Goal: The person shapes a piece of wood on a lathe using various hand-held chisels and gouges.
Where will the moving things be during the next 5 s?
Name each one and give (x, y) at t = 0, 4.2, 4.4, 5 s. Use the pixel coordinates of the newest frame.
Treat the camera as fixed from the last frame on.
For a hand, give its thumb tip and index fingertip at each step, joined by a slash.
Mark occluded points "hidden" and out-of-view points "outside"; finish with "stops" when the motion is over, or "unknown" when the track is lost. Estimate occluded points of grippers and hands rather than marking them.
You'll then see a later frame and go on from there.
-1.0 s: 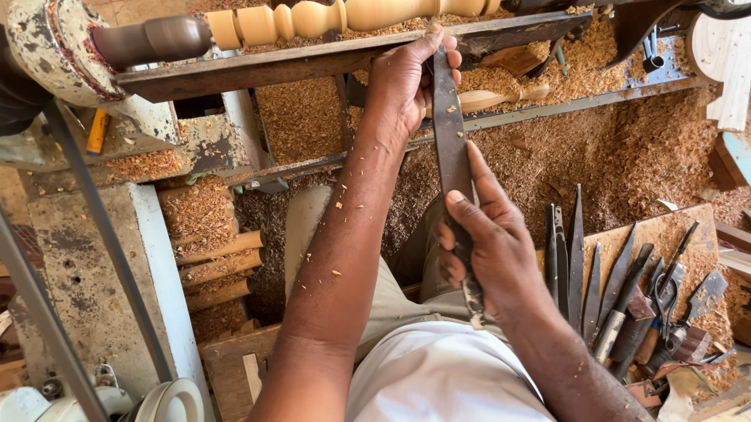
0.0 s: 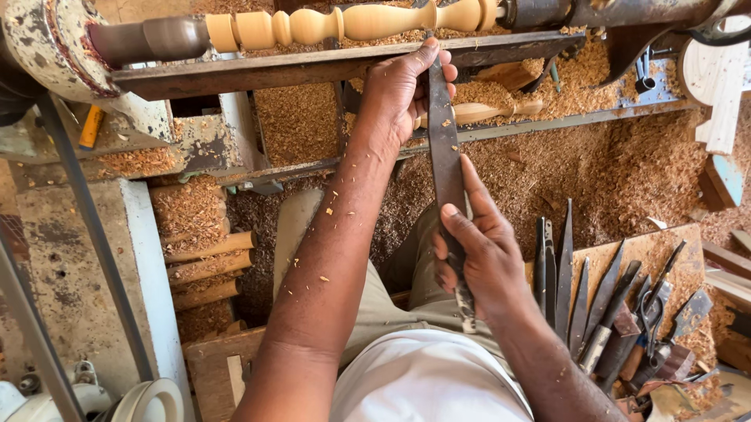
long dark pointed steel turning tool: (447, 182) (604, 318) stops
flat chisel with wooden handle and blue collar: (645, 334) hidden hidden (265, 178)
left hand: (433, 43)/(445, 59) (384, 271)/(379, 269) (417, 265)/(412, 256) (278, 60)/(300, 84)

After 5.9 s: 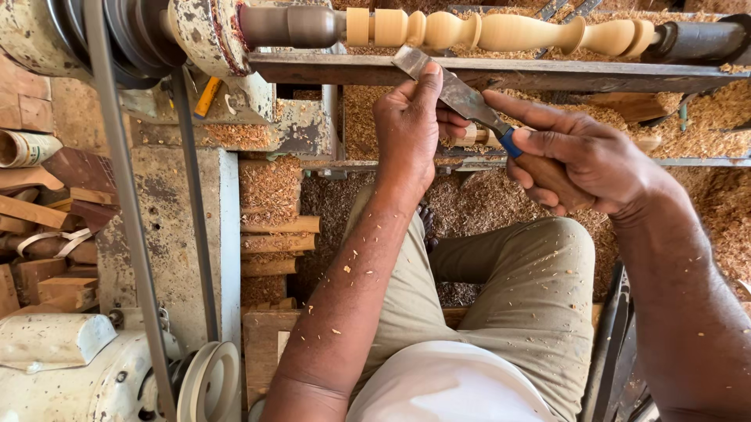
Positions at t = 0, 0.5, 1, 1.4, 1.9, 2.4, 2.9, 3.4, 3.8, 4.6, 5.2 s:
flat chisel with wooden handle and blue collar: (501, 134) (471, 156) (439, 168) (412, 169) (405, 168) (399, 168) (405, 166) (400, 168) (396, 168) (435, 164) (499, 132)
left hand: (433, 70)/(450, 95) (428, 73)/(444, 94) (420, 75)/(435, 96) (410, 72)/(425, 97) (408, 72)/(422, 97) (405, 72)/(420, 91) (411, 71)/(423, 95) (407, 72)/(420, 95) (402, 73)/(416, 96) (422, 71)/(434, 97) (437, 64)/(448, 94)
right hand: (523, 136)/(492, 97) (484, 161)/(473, 114) (438, 179)/(447, 128) (406, 180)/(431, 129) (395, 177)/(425, 128) (390, 175)/(417, 128) (392, 173)/(418, 124) (392, 174)/(420, 127) (386, 175)/(414, 127) (432, 175)/(445, 124) (515, 132)/(484, 93)

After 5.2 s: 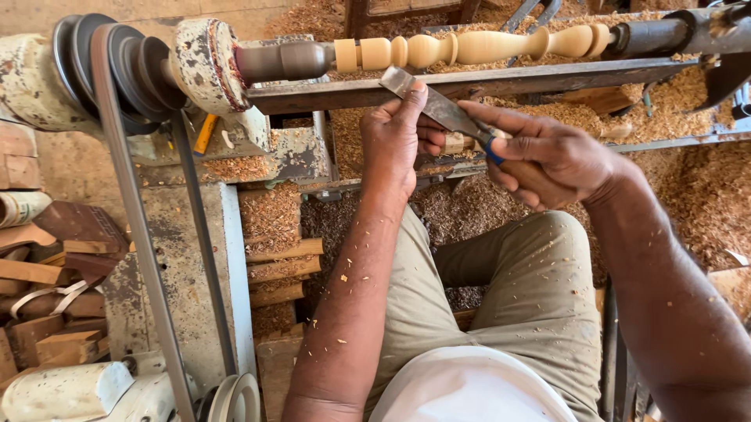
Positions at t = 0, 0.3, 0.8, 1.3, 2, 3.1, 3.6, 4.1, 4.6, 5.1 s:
flat chisel with wooden handle and blue collar: (485, 141) (446, 167) (378, 189) (343, 166) (401, 181) (504, 144) (498, 145) (446, 175) (405, 180) (361, 173)
left hand: (419, 85)/(432, 111) (408, 95)/(414, 117) (396, 111)/(395, 133) (397, 93)/(385, 133) (418, 90)/(416, 131) (447, 83)/(462, 112) (442, 83)/(459, 115) (426, 91)/(431, 124) (421, 96)/(420, 126) (411, 100)/(398, 126)
right hand: (500, 140)/(465, 106) (459, 176)/(448, 130) (385, 182)/(358, 212) (356, 154)/(321, 175) (406, 169)/(384, 203) (516, 132)/(507, 171) (508, 135)/(505, 176) (458, 168)/(442, 200) (413, 176)/(393, 199) (373, 168)/(344, 185)

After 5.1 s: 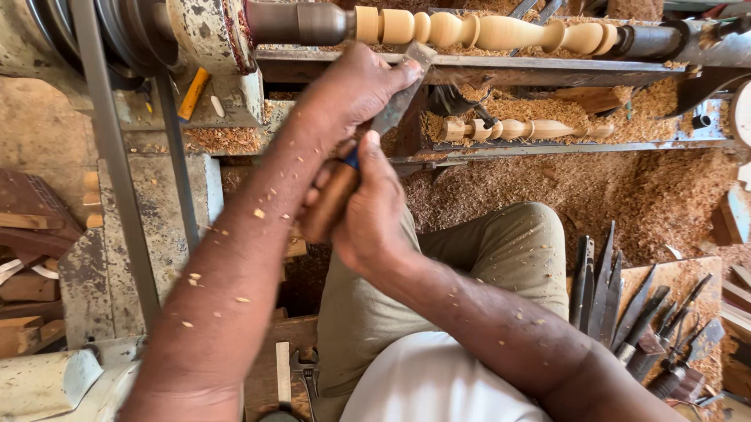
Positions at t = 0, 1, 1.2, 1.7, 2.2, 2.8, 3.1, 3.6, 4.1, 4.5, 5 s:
flat chisel with wooden handle and blue collar: (363, 144) (394, 150) (413, 152) (450, 155) (454, 156) (405, 148) (375, 131) (400, 145) (453, 155) (478, 156) (500, 149)
left hand: (418, 70)/(401, 99) (419, 75)/(405, 116) (427, 75)/(414, 115) (436, 82)/(435, 118) (449, 82)/(458, 111) (439, 74)/(439, 107) (434, 68)/(423, 105) (438, 74)/(433, 108) (458, 78)/(461, 110) (468, 73)/(474, 102) (475, 73)/(487, 96)
right hand: (378, 138)/(346, 154) (411, 142)/(380, 164) (430, 143)/(401, 168) (466, 145)/(443, 177) (463, 148)/(450, 183) (418, 133)/(389, 160) (394, 110)/(360, 129) (416, 127)/(385, 153) (464, 140)/(447, 173) (486, 138)/(476, 172) (508, 132)/(504, 168)

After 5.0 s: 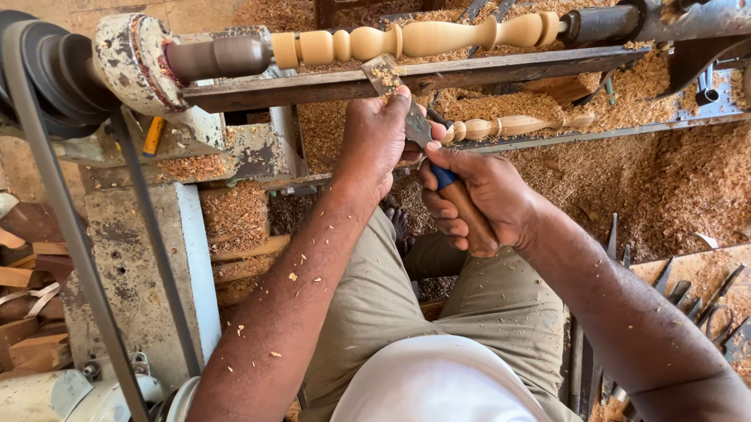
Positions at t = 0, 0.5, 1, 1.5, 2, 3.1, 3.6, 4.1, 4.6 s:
flat chisel with wooden handle and blue collar: (435, 162) (437, 160) (419, 167) (384, 180) (461, 156) (489, 121) (454, 151) (418, 167) (445, 157)
left hand: (403, 88)/(422, 108) (404, 87)/(421, 109) (397, 89)/(412, 113) (374, 97)/(383, 106) (407, 84)/(410, 104) (416, 73)/(420, 93) (404, 80)/(406, 96) (396, 82)/(397, 98) (403, 80)/(405, 98)
right hand: (436, 145)/(434, 183) (439, 142)/(438, 181) (419, 151)/(412, 187) (390, 186)/(382, 175) (472, 160)/(455, 116) (498, 120)/(466, 80) (464, 163)/(453, 117) (419, 182)/(430, 128) (455, 167)/(448, 117)

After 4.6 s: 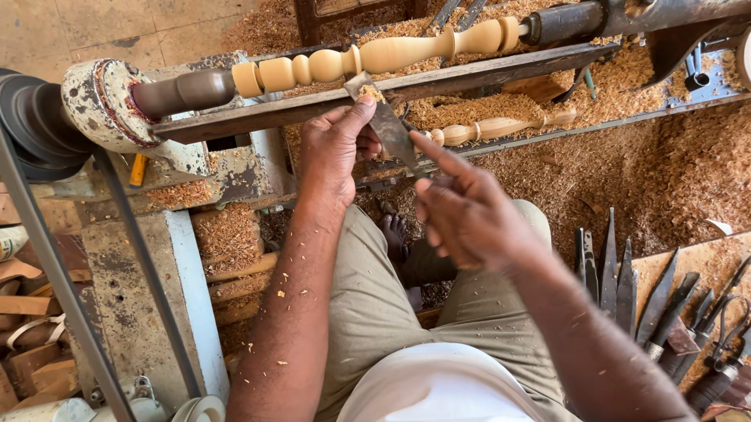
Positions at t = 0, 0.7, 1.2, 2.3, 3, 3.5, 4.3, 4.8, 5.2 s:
flat chisel with wooden handle and blue collar: (418, 175) (459, 148) (382, 183) (349, 184) (411, 187) (410, 187) (373, 184) (345, 180) (382, 189)
left hand: (369, 101)/(375, 117) (386, 94)/(392, 114) (387, 105)/(404, 119) (390, 106)/(402, 127) (417, 101)/(432, 118) (418, 100)/(435, 118) (403, 105)/(415, 123) (396, 109)/(402, 129) (408, 109)/(420, 126)
right hand: (423, 188)/(416, 135) (468, 148)/(434, 105) (380, 193)/(402, 137) (338, 178)/(360, 142) (403, 190)/(425, 134) (403, 192)/(426, 135) (362, 183)/(405, 134) (335, 178)/(359, 141) (372, 191)/(410, 140)

